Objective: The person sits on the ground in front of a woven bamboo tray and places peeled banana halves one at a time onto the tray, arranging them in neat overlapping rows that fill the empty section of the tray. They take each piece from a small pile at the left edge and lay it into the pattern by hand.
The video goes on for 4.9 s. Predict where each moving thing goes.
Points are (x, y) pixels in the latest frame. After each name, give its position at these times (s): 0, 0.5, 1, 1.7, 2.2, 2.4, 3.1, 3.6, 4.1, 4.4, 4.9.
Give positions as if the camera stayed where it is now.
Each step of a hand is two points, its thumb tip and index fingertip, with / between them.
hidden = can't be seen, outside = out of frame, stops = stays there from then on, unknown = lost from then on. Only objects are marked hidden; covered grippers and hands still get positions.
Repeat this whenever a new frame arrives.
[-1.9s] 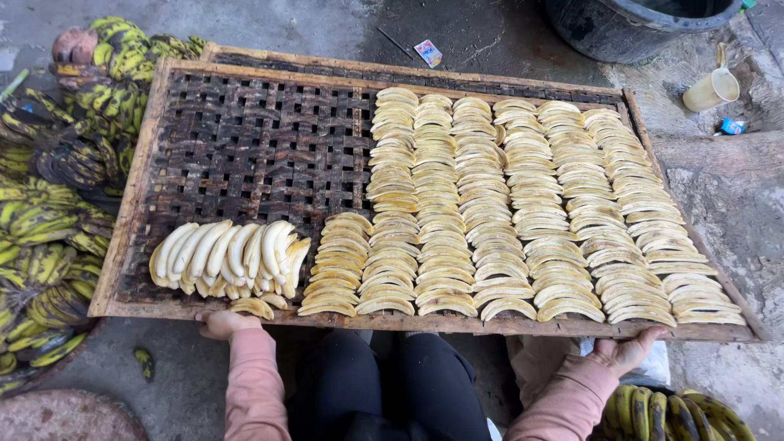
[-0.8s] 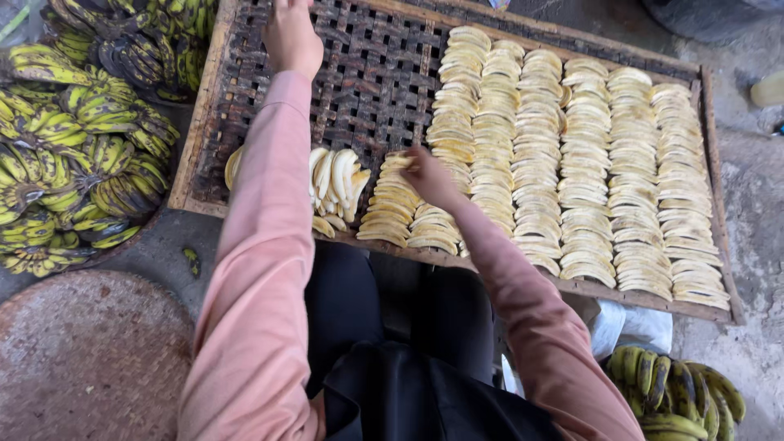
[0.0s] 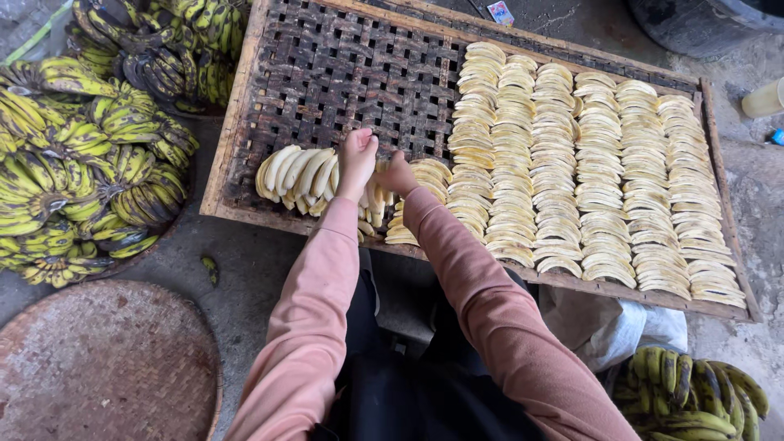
peeled banana slice: (383, 175) (403, 146) (398, 130) (430, 156) stops
peeled banana slice: hidden (383, 136) (381, 130) (378, 133) (394, 138) (416, 137) (429, 150) stops
peeled banana slice: hidden hidden (378, 129) (375, 131) (374, 130) (387, 139) (397, 107) (424, 129) (424, 142) stops
peeled banana slice: hidden hidden (374, 129) (372, 128) (371, 127) (369, 123) (394, 106) (381, 101) (400, 100) (418, 101) (425, 134)
left hand: (379, 126)/(372, 121) (391, 123)/(397, 122) (397, 128)/(393, 127) (389, 131)/(384, 133) (408, 149)/(389, 128) (384, 148)/(381, 123) (404, 118)/(391, 112) (390, 111)/(380, 100) (399, 94)/(399, 90) (411, 99)/(414, 95) (396, 115)/(401, 135)
right hand: (363, 173)/(393, 151) (392, 144)/(383, 117) (404, 140)/(400, 117) (416, 149)/(411, 144) (407, 135)/(398, 131) (417, 129)/(413, 124) (412, 130)/(414, 109) (421, 129)/(416, 123) (421, 137)/(425, 132) (423, 104)/(424, 90) (434, 132)/(431, 125)

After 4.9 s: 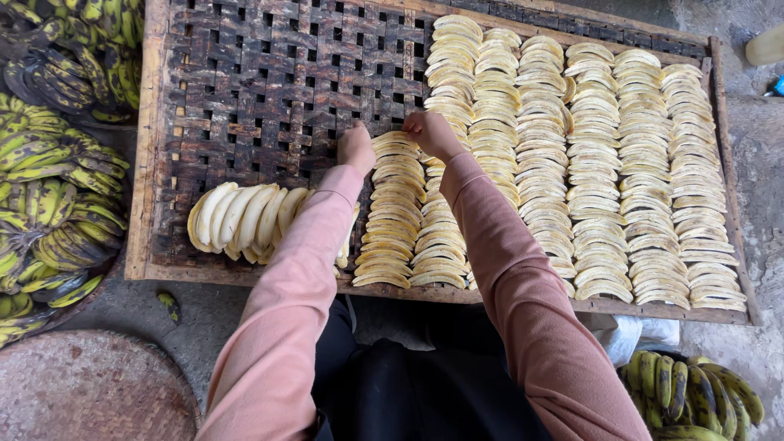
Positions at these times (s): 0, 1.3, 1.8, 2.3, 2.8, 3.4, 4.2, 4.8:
peeled banana slice: hidden (348, 220) (351, 228) (355, 234) (358, 138) (366, 141) (390, 125) (397, 129)
left hand: (356, 116)/(366, 137) (314, 94)/(300, 75) (321, 166)/(315, 151) (370, 210)/(350, 164) (363, 155)/(357, 145) (370, 146)/(369, 154) (345, 142)/(344, 134) (349, 146)/(344, 137)
right hand: (402, 135)/(399, 127) (354, 229)/(331, 193) (356, 237)/(351, 198) (358, 232)/(338, 207) (368, 151)/(361, 126) (366, 162)/(368, 140) (393, 124)/(389, 109) (362, 137)/(358, 131)

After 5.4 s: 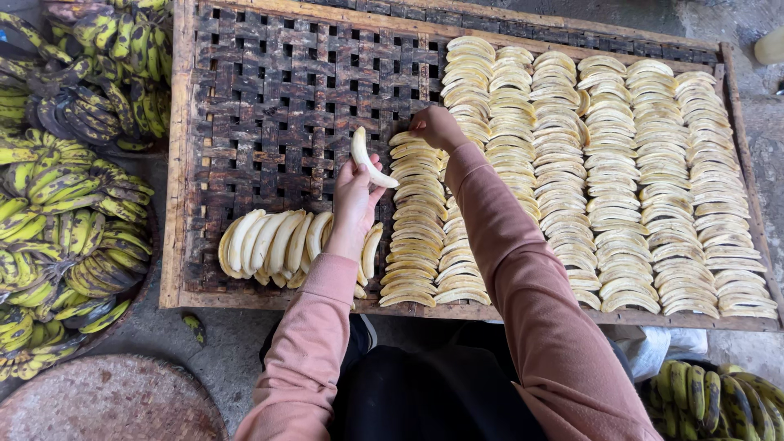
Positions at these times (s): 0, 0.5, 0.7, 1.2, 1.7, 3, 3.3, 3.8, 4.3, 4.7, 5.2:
peeled banana slice: (368, 163) (358, 159) (374, 127) (409, 128) (412, 130) (412, 130) (412, 130) (412, 130) (412, 130) (412, 130) hidden
peeled banana slice: (364, 165) (350, 165) (349, 174) (357, 163) (379, 117) (410, 121) (410, 121) (410, 121) (410, 121) (410, 121) hidden
peeled banana slice: hidden hidden hidden hidden hidden (365, 244) (366, 237) (382, 165) (393, 112) (412, 108) (424, 108)
peeled banana slice: hidden hidden hidden hidden hidden hidden (364, 243) (375, 172) (361, 185) (355, 177) (355, 176)
left hand: (364, 164)/(367, 153) (365, 162)/(362, 161) (359, 166)/(357, 166) (358, 165)/(362, 155) (348, 155)/(326, 146) (329, 152)/(317, 141) (325, 153)/(315, 142) (373, 168)/(353, 161) (360, 177)/(355, 167) (355, 171)/(347, 150) (354, 171)/(343, 150)
right hand: (402, 133)/(405, 125) (371, 176)/(362, 158) (382, 132)/(374, 122) (400, 123)/(399, 109) (383, 105)/(377, 101) (375, 264)/(368, 223) (360, 254)/(362, 227) (404, 167)/(406, 161) (396, 103)/(392, 98) (411, 98)/(406, 91) (384, 123)/(386, 116)

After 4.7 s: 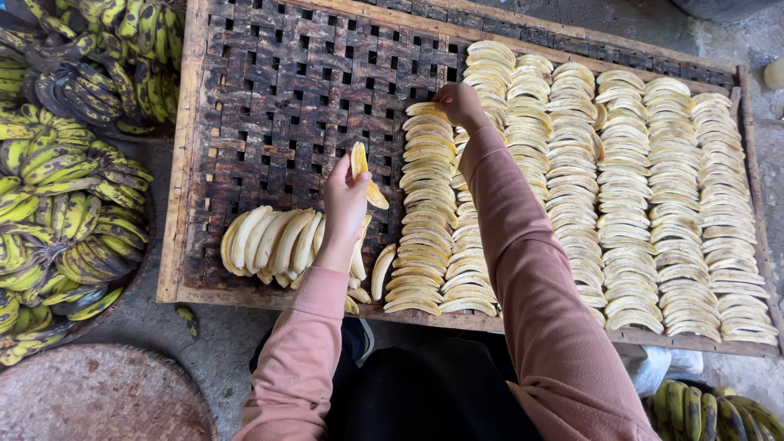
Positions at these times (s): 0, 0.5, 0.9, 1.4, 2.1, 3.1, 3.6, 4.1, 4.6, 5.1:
peeled banana slice: (366, 178) (367, 176) (376, 177) (434, 97) stops
peeled banana slice: (382, 269) (382, 269) (382, 269) (382, 269) (381, 279) (479, 208) (407, 171) (432, 70) (435, 88) (434, 87)
peeled banana slice: hidden hidden hidden hidden hidden (361, 238) (392, 181) (360, 161) (378, 164) (399, 174)
peeled banana slice: hidden hidden hidden hidden hidden hidden (383, 185) (354, 179) (368, 182) (370, 174)
peeled banana slice: hidden hidden hidden hidden hidden hidden (383, 192) (351, 180) (365, 181) (366, 175)
left hand: (366, 171)/(359, 149) (365, 171)/(355, 149) (382, 176)/(349, 150) (369, 164)/(331, 140) (378, 172)/(352, 147) (389, 237)/(383, 219) (396, 179)/(395, 172) (366, 172)/(358, 166) (385, 179)/(376, 169) (397, 183)/(385, 175)
right hand: (427, 100)/(422, 93) (398, 123)/(400, 116) (380, 169)/(371, 163) (445, 79)/(438, 70) (389, 283)/(382, 253) (481, 207)/(471, 190) (408, 179)/(409, 162) (420, 72)/(421, 63) (450, 99)/(460, 92) (401, 160)/(391, 157)

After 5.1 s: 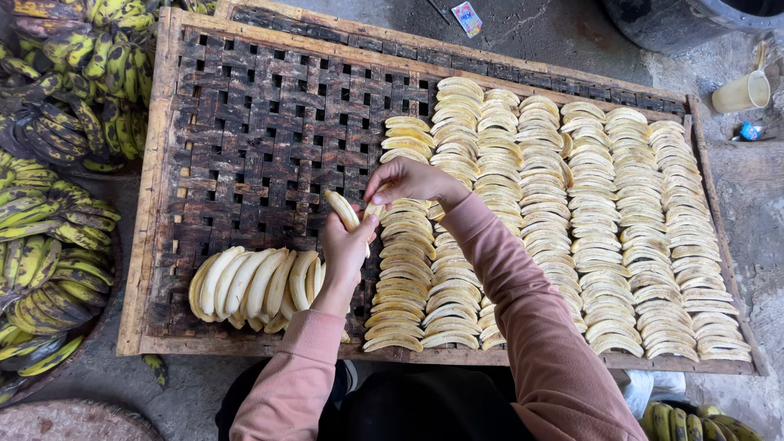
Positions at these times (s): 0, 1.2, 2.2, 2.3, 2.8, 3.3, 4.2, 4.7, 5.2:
peeled banana slice: (372, 212) (402, 118) (402, 118) (402, 118) (402, 118) hidden hidden hidden hidden
peeled banana slice: (345, 209) (344, 202) (408, 103) (408, 103) (408, 103) (408, 103) (408, 103) (408, 103) hidden
peeled banana slice: (341, 212) (340, 210) (344, 206) (342, 204) (400, 91) (409, 93) stops
peeled banana slice: hidden hidden hidden hidden hidden (344, 281) (358, 266) (363, 212) (408, 78)
peeled banana slice: hidden hidden hidden hidden hidden hidden hidden (320, 213) (319, 195)
left hand: (373, 216)/(361, 209) (364, 213)/(355, 207) (337, 207)/(336, 210) (336, 207)/(335, 207) (319, 208)/(306, 199) (276, 203)/(261, 195) (293, 220)/(282, 210) (346, 212)/(345, 207) (340, 206)/(335, 196)
right hand: (376, 194)/(367, 191) (352, 213)/(348, 197) (387, 111)/(384, 108) (365, 178)/(349, 172) (394, 70)/(391, 66) (347, 255)/(331, 227) (377, 264)/(364, 250) (369, 228)/(356, 213) (396, 61)/(395, 55)

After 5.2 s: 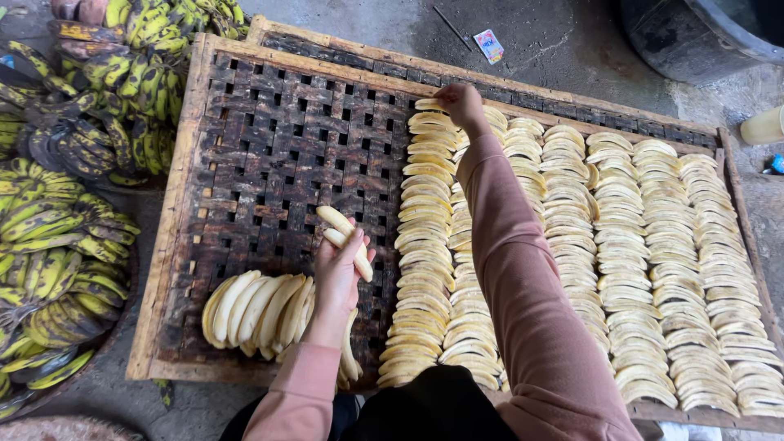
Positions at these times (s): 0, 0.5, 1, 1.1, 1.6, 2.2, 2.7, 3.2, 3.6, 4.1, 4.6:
peeled banana slice: (339, 222) (352, 221) (393, 140) (422, 92) (432, 100) (438, 110) hidden hidden hidden hidden hidden
handful of peeled banana slices: (349, 251) (354, 248) (346, 250) (345, 251) (349, 245) (304, 237) (229, 298) (276, 281) (286, 282) (287, 290) (374, 308)
small peeled banana piece: hidden hidden hidden hidden hidden (317, 383) (317, 383) (312, 369) (305, 369) (380, 342) hidden
left hand: (359, 232)/(354, 221) (368, 234)/(362, 235) (364, 239)/(351, 232) (361, 239)/(350, 239) (351, 237)/(346, 217) (299, 229)/(295, 212) (223, 287)/(207, 265) (271, 277)/(260, 259) (286, 274)/(280, 256) (287, 282)/(283, 260) (380, 305)/(382, 287)
right hand: (421, 89)/(420, 83) (405, 124)/(399, 106) (403, 141)/(396, 129) (427, 91)/(422, 86) (429, 94)/(435, 88) (389, 266)/(387, 249) (332, 375)/(322, 360) (323, 360)/(335, 339) (309, 365)/(314, 341) (374, 341)/(380, 322) (470, 327)/(476, 309)

